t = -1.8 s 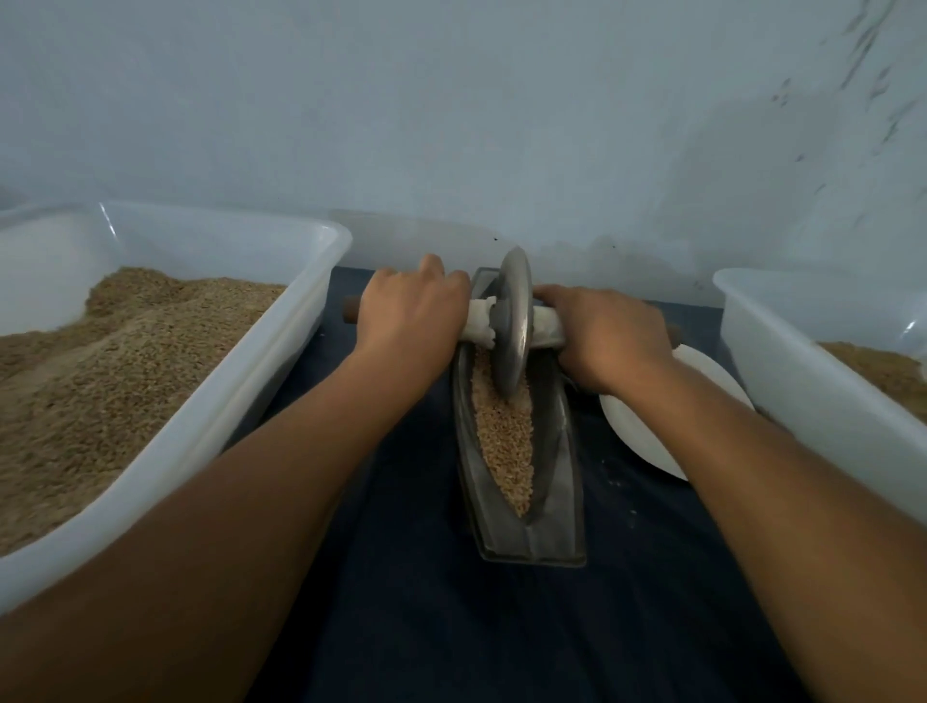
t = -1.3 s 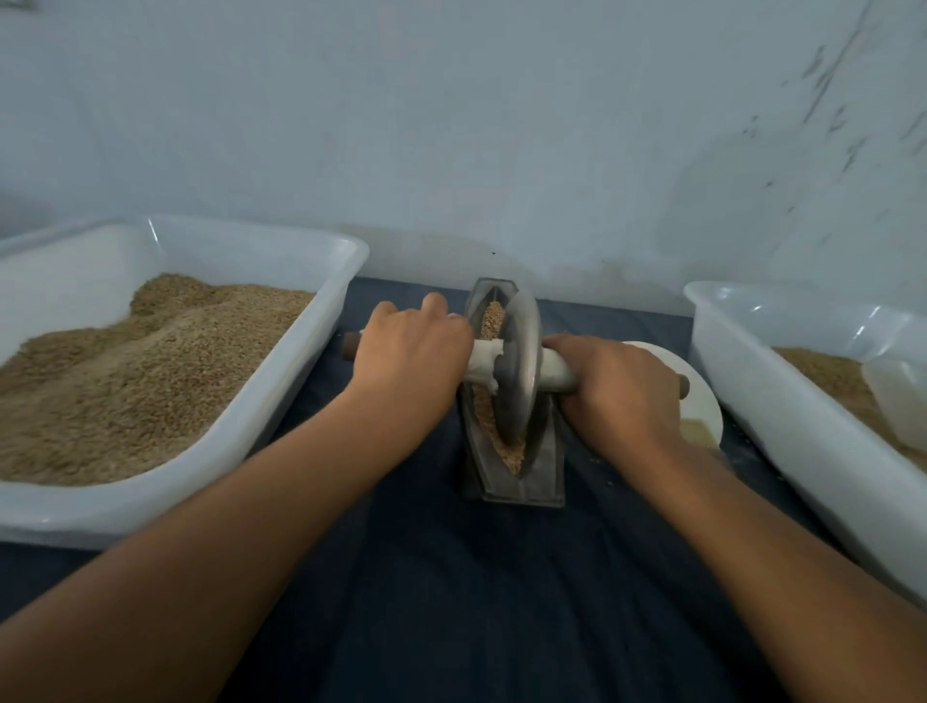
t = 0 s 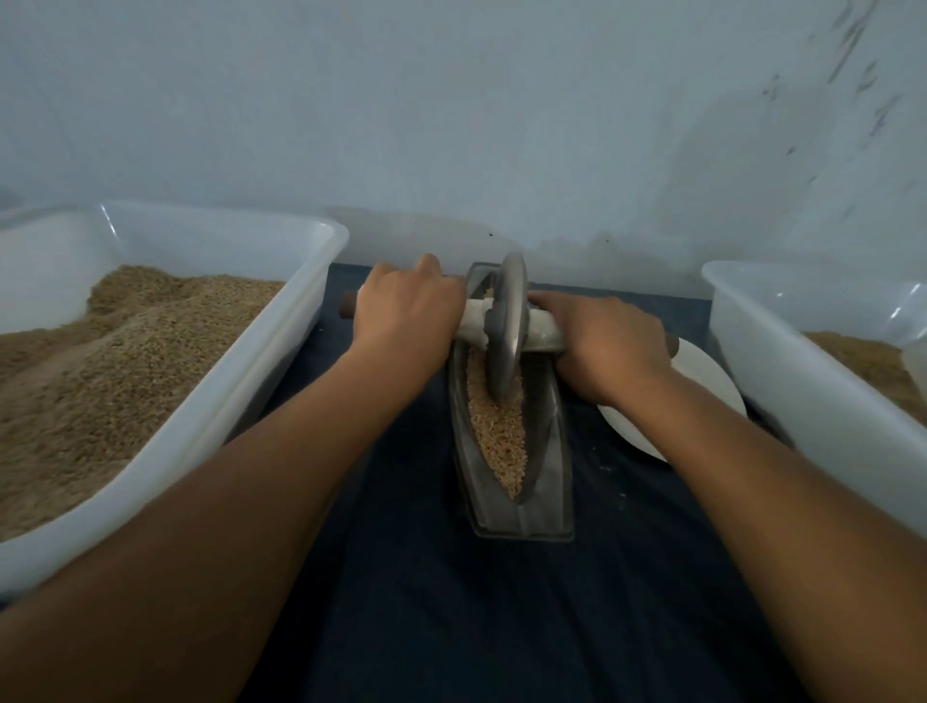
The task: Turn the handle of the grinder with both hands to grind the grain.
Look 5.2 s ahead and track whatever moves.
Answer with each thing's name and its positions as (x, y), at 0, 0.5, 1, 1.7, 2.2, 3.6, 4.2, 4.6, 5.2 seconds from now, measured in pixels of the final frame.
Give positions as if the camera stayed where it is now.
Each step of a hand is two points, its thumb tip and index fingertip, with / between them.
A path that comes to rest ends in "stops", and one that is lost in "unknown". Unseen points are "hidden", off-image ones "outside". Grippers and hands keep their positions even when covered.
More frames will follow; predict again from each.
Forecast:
metal grinding wheel with wooden handle: (507, 326) (516, 369) (505, 327) (510, 337) (509, 364) (506, 358) (506, 328) (504, 300) (508, 351)
left hand: (427, 316)/(442, 296) (419, 359)/(435, 335) (426, 316)/(445, 287) (425, 326)/(443, 295) (413, 359)/(437, 316) (416, 353)/(435, 324) (426, 317)/(439, 294) (438, 288)/(451, 270) (417, 342)/(436, 315)
right hand: (550, 341)/(519, 288) (571, 385)/(532, 340) (549, 337)/(519, 286) (552, 351)/(522, 297) (563, 380)/(529, 327) (557, 368)/(522, 321) (548, 334)/(521, 290) (540, 320)/(512, 264) (553, 362)/(522, 319)

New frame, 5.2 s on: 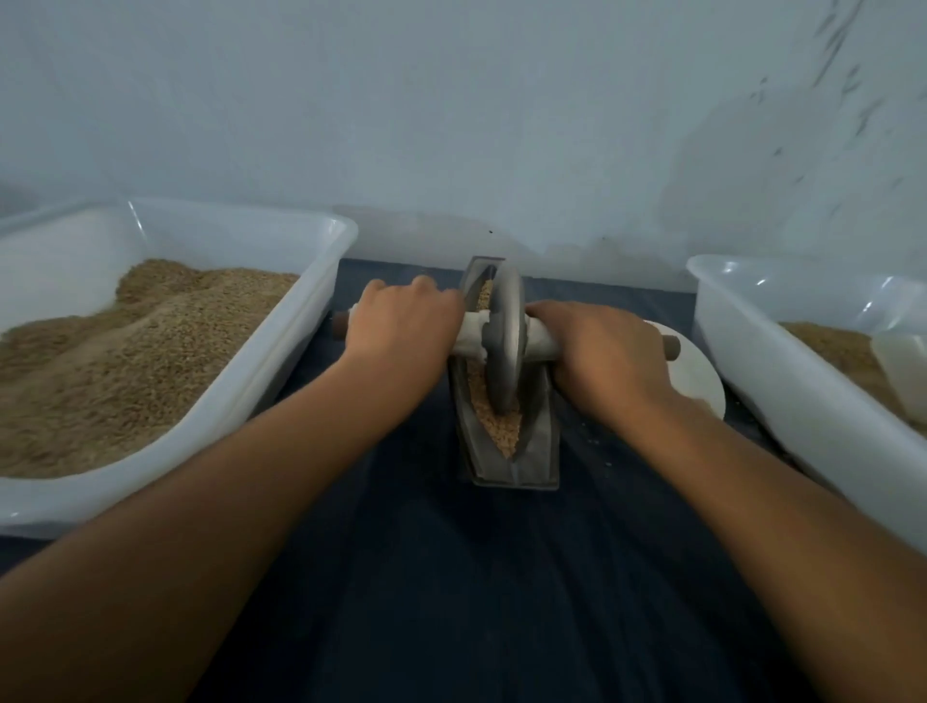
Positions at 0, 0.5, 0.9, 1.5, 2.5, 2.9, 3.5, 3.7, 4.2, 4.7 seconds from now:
metal grinding wheel with wooden handle: (505, 336) (505, 333) (500, 296) (506, 327) (502, 299) (507, 304) (510, 358) (503, 341) (504, 295) (505, 329)
left hand: (422, 328)/(440, 304) (430, 326)/(440, 304) (435, 289)/(443, 276) (429, 323)/(445, 300) (435, 288)/(443, 280) (436, 291)/(446, 278) (422, 352)/(438, 340) (424, 336)/(439, 318) (436, 281)/(448, 272) (426, 324)/(439, 307)
right hand: (547, 346)/(519, 308) (544, 340)/(516, 291) (532, 307)/(503, 257) (542, 339)/(514, 294) (533, 315)/(505, 261) (542, 324)/(515, 272) (570, 385)/(532, 342) (550, 354)/(518, 309) (533, 316)/(505, 265) (545, 345)/(514, 296)

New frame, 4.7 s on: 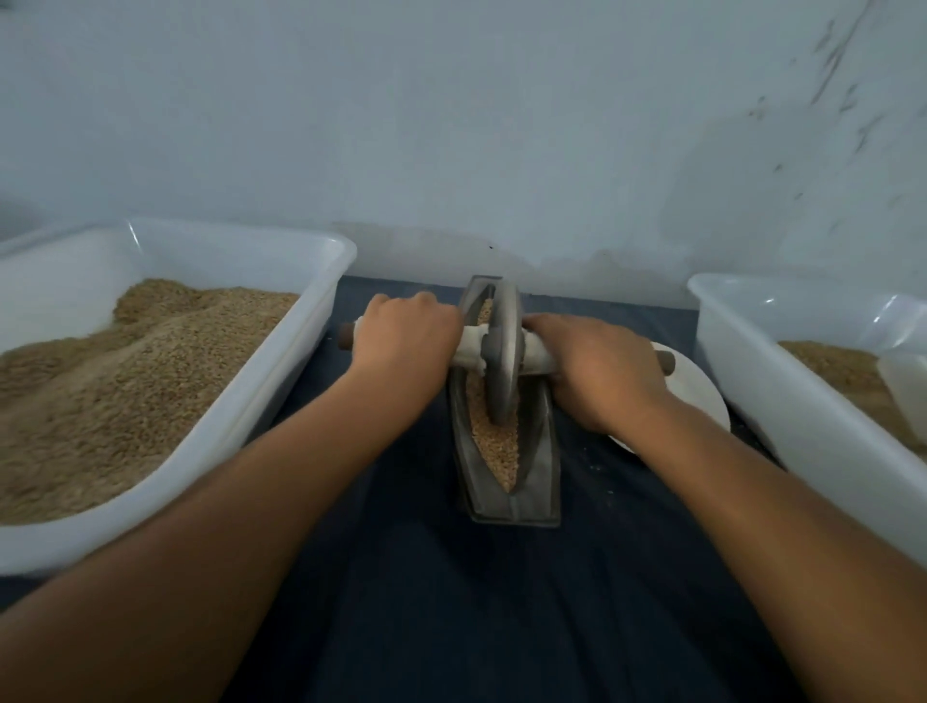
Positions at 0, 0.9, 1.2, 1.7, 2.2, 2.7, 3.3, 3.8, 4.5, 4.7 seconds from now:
metal grinding wheel with wooden handle: (504, 351) (502, 329) (498, 313) (508, 359) (513, 369) (497, 315) (504, 360) (511, 365) (500, 323) (508, 343)
left hand: (424, 346)/(438, 328) (428, 317)/(437, 310) (436, 308)/(443, 296) (426, 355)/(442, 326) (426, 349)/(445, 336) (438, 303)/(447, 294) (423, 359)/(440, 332) (427, 350)/(443, 335) (435, 308)/(444, 299) (433, 334)/(448, 312)
right hand: (545, 366)/(514, 317) (535, 344)/(508, 285) (530, 326)/(501, 271) (549, 388)/(527, 321) (555, 400)/(533, 337) (522, 326)/(498, 278) (553, 383)/(522, 326) (560, 389)/(532, 327) (535, 334)/(513, 287) (547, 357)/(524, 314)

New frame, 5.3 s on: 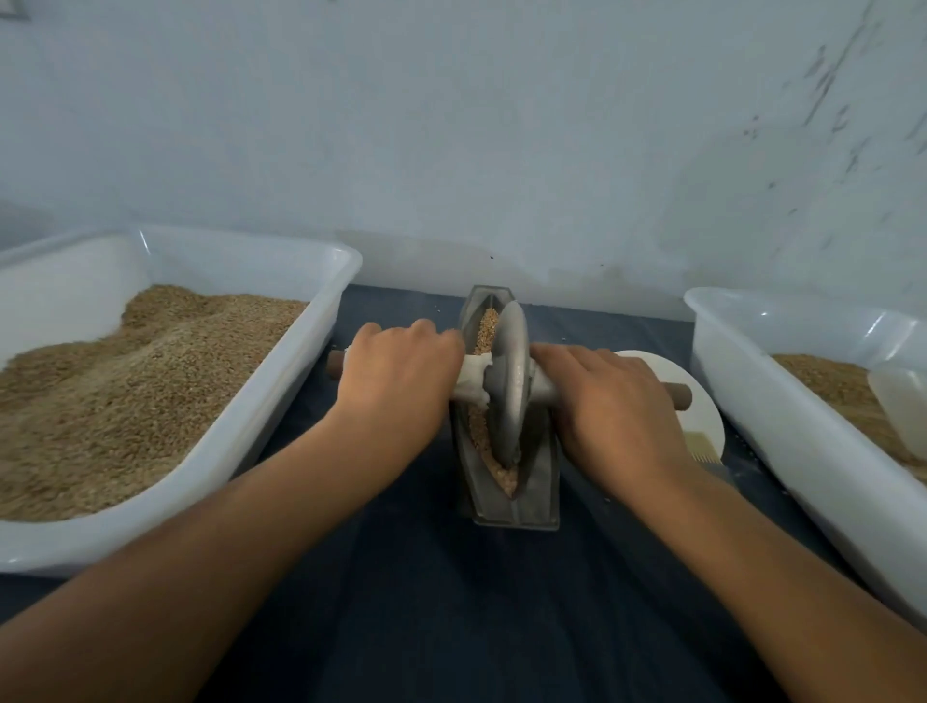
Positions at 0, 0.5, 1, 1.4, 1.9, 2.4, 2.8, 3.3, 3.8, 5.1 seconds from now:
metal grinding wheel with wooden handle: (508, 381) (504, 342) (505, 335) (506, 368) (501, 373) (503, 331) (511, 346) (514, 382) (505, 349) (512, 382)
left hand: (425, 373)/(439, 353) (436, 325)/(448, 313) (439, 319)/(449, 306) (426, 368)/(447, 338) (424, 371)/(437, 349) (438, 316)/(449, 308) (436, 331)/(453, 311) (427, 370)/(449, 342) (432, 335)/(450, 313) (428, 370)/(449, 342)
right hand: (559, 404)/(531, 351) (543, 360)/(510, 309) (543, 347)/(521, 306) (556, 388)/(530, 342) (555, 393)/(528, 351) (537, 348)/(514, 304) (547, 363)/(527, 314) (571, 411)/(553, 370) (539, 364)/(519, 319) (565, 408)/(539, 366)

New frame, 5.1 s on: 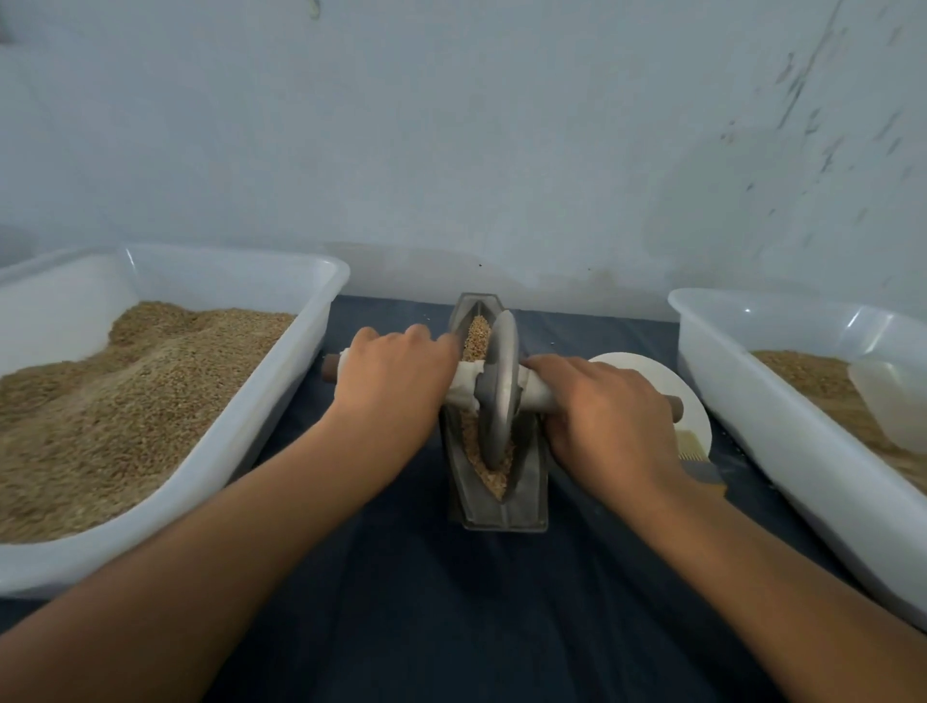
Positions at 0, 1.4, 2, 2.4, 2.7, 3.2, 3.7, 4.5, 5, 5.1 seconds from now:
metal grinding wheel with wooden handle: (500, 387) (495, 365) (503, 384) (494, 355) (489, 335) (491, 356) (506, 386) (491, 331) (495, 356) (495, 366)
left hand: (416, 377)/(437, 349) (418, 360)/(437, 324) (411, 371)/(434, 346) (429, 339)/(439, 322) (424, 316)/(435, 302) (424, 349)/(437, 325) (415, 375)/(434, 349) (429, 315)/(436, 305) (420, 344)/(433, 322) (418, 362)/(432, 334)
right hand: (553, 410)/(526, 370) (532, 377)/(512, 341) (553, 416)/(532, 365) (531, 369)/(510, 322) (525, 351)/(502, 308) (530, 367)/(516, 334) (562, 421)/(538, 370) (530, 348)/(510, 312) (532, 370)/(519, 335) (535, 381)/(522, 344)

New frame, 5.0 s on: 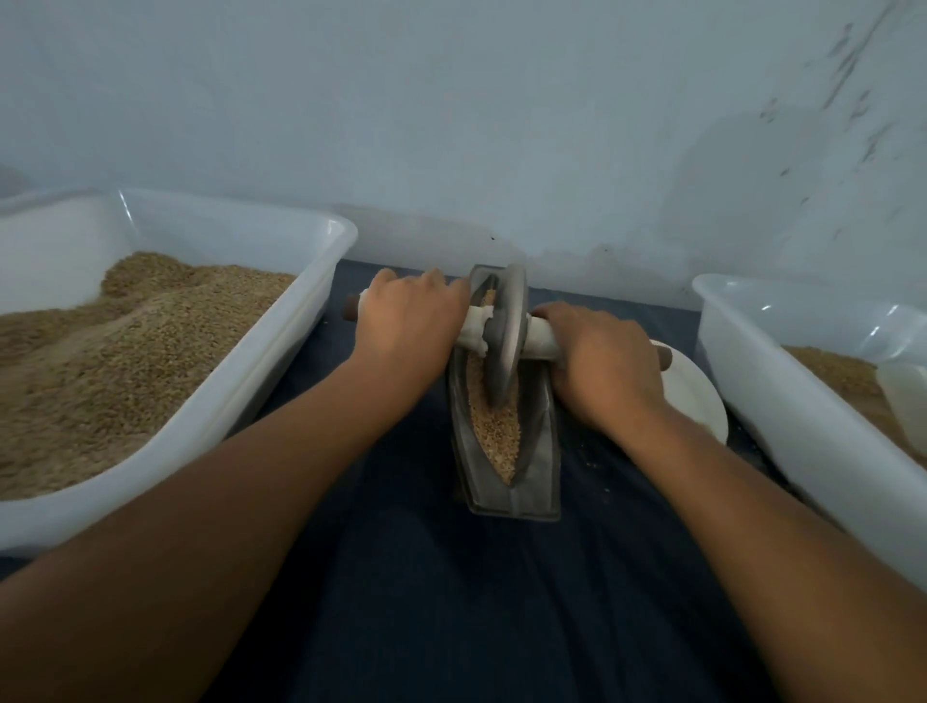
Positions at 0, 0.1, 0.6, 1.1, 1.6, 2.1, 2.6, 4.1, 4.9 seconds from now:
metal grinding wheel with wooden handle: (507, 333) (506, 344) (505, 366) (502, 326) (500, 308) (506, 346) (506, 356) (503, 362) (497, 318)
left hand: (428, 316)/(444, 294) (425, 335)/(442, 307) (416, 365)/(431, 341) (434, 308)/(446, 292) (440, 292)/(445, 281) (427, 336)/(442, 310) (424, 342)/(447, 306) (422, 355)/(448, 317) (435, 306)/(453, 274)
right hand: (544, 350)/(533, 313) (548, 362)/(536, 323) (558, 383)/(544, 346) (548, 344)/(534, 297) (542, 321)/(529, 290) (552, 358)/(535, 326) (558, 378)/(542, 331) (563, 379)/(545, 345) (540, 325)/(521, 284)

